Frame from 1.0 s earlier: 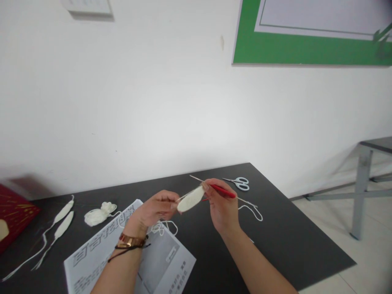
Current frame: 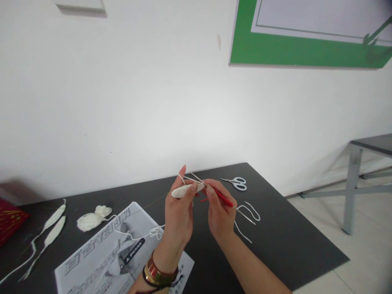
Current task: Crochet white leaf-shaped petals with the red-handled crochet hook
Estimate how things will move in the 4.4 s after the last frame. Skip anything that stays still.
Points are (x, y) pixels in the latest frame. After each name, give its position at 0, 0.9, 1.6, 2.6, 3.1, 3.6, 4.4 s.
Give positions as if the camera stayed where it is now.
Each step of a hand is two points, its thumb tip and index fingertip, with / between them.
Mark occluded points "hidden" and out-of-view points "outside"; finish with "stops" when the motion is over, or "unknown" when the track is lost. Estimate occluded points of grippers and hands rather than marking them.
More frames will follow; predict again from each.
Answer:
red-handled crochet hook: (220, 196) (211, 190) (206, 190) (217, 187) (218, 187) (218, 186) (208, 188)
white crocheted petal with wire: (186, 190) (175, 194) (176, 199) stops
left hand: (195, 183)/(184, 166) (185, 187)/(176, 168) (187, 195)/(182, 170) (189, 196)/(184, 173) (186, 190)/(177, 168) (186, 192)/(180, 170) (187, 192)/(181, 171)
right hand: (209, 188)/(205, 185) (209, 187)/(207, 185) (212, 179)/(205, 186) (220, 179)/(216, 186) (219, 180)/(215, 184) (222, 179)/(216, 184) (211, 178)/(208, 185)

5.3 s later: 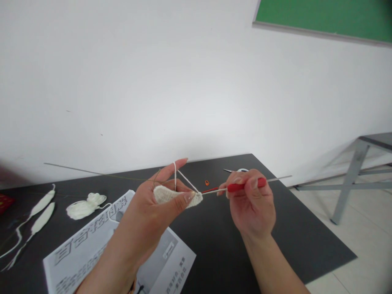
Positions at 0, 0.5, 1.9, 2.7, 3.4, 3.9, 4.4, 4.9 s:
red-handled crochet hook: (246, 185) (255, 202) (214, 184) (220, 185) (222, 187) (222, 189) stops
white crocheted petal with wire: (178, 197) (177, 196) (182, 200) (188, 203) (188, 206) stops
left hand: (196, 189)/(185, 160) (198, 188)/(186, 159) (203, 189)/(185, 159) (208, 189)/(188, 164) (213, 193)/(193, 163) (214, 193)/(196, 165) (215, 196)/(193, 166) (210, 196)/(195, 166)
right hand: (252, 176)/(243, 186) (259, 198)/(245, 198) (219, 174)/(215, 181) (232, 177)/(223, 183) (232, 176)/(223, 183) (234, 176)/(225, 186) (237, 176)/(225, 188) (232, 175)/(224, 186)

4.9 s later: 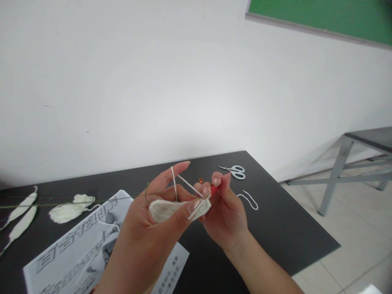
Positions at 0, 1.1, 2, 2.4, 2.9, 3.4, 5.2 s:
red-handled crochet hook: (214, 189) (216, 190) (214, 189) (215, 190) (216, 190) (216, 188) (267, 206)
left hand: (203, 196)/(187, 164) (204, 193)/(189, 164) (203, 194)/(189, 163) (202, 194)/(188, 164) (202, 194)/(187, 164) (203, 193)/(185, 164) (194, 197)/(186, 188)
right hand: (226, 173)/(218, 185) (228, 173)/(220, 185) (225, 174)/(217, 185) (227, 174)/(218, 185) (229, 174)/(219, 185) (230, 174)/(219, 185) (279, 208)/(255, 207)

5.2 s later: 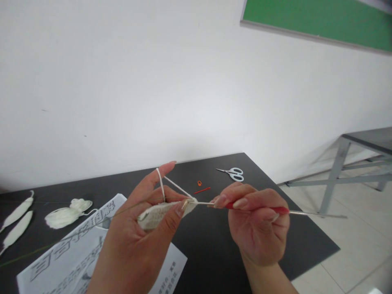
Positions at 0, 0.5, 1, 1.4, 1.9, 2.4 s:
red-handled crochet hook: (257, 208) (250, 197) (255, 219) (217, 226) (212, 222) (221, 234)
white crocheted petal with wire: (167, 213) (167, 212) (164, 205) (162, 200) (157, 196) (154, 197)
right hand: (269, 210)/(246, 209) (266, 190)/(248, 198) (256, 226)/(236, 216) (204, 223)/(196, 218) (205, 220)/(196, 215) (213, 236)/(202, 223)

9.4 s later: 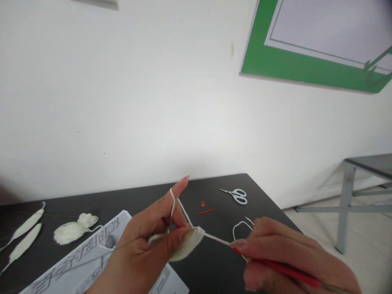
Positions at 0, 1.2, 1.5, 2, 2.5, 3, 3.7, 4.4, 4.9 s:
red-handled crochet hook: (279, 267) (223, 208) (225, 206) (224, 207) (211, 241) (231, 223) (237, 227) (218, 211) (224, 213)
white crocheted petal with wire: (179, 243) (181, 233) (179, 226) (184, 219) (186, 217) (175, 231) (172, 248) (183, 233) (185, 240)
left hand: (191, 220)/(183, 182) (194, 217)/(190, 181) (196, 213)/(191, 181) (199, 210)/(193, 185) (197, 206)/(189, 185) (188, 225)/(191, 199) (185, 252)/(196, 223) (200, 231)/(203, 211) (200, 237)/(204, 213)
right hand: (241, 262)/(239, 243) (225, 195)/(218, 205) (224, 195)/(219, 204) (222, 197)/(216, 204) (204, 234)/(200, 228) (224, 227)/(222, 220) (235, 232)/(230, 230) (218, 201)/(212, 208) (222, 203)/(218, 216)

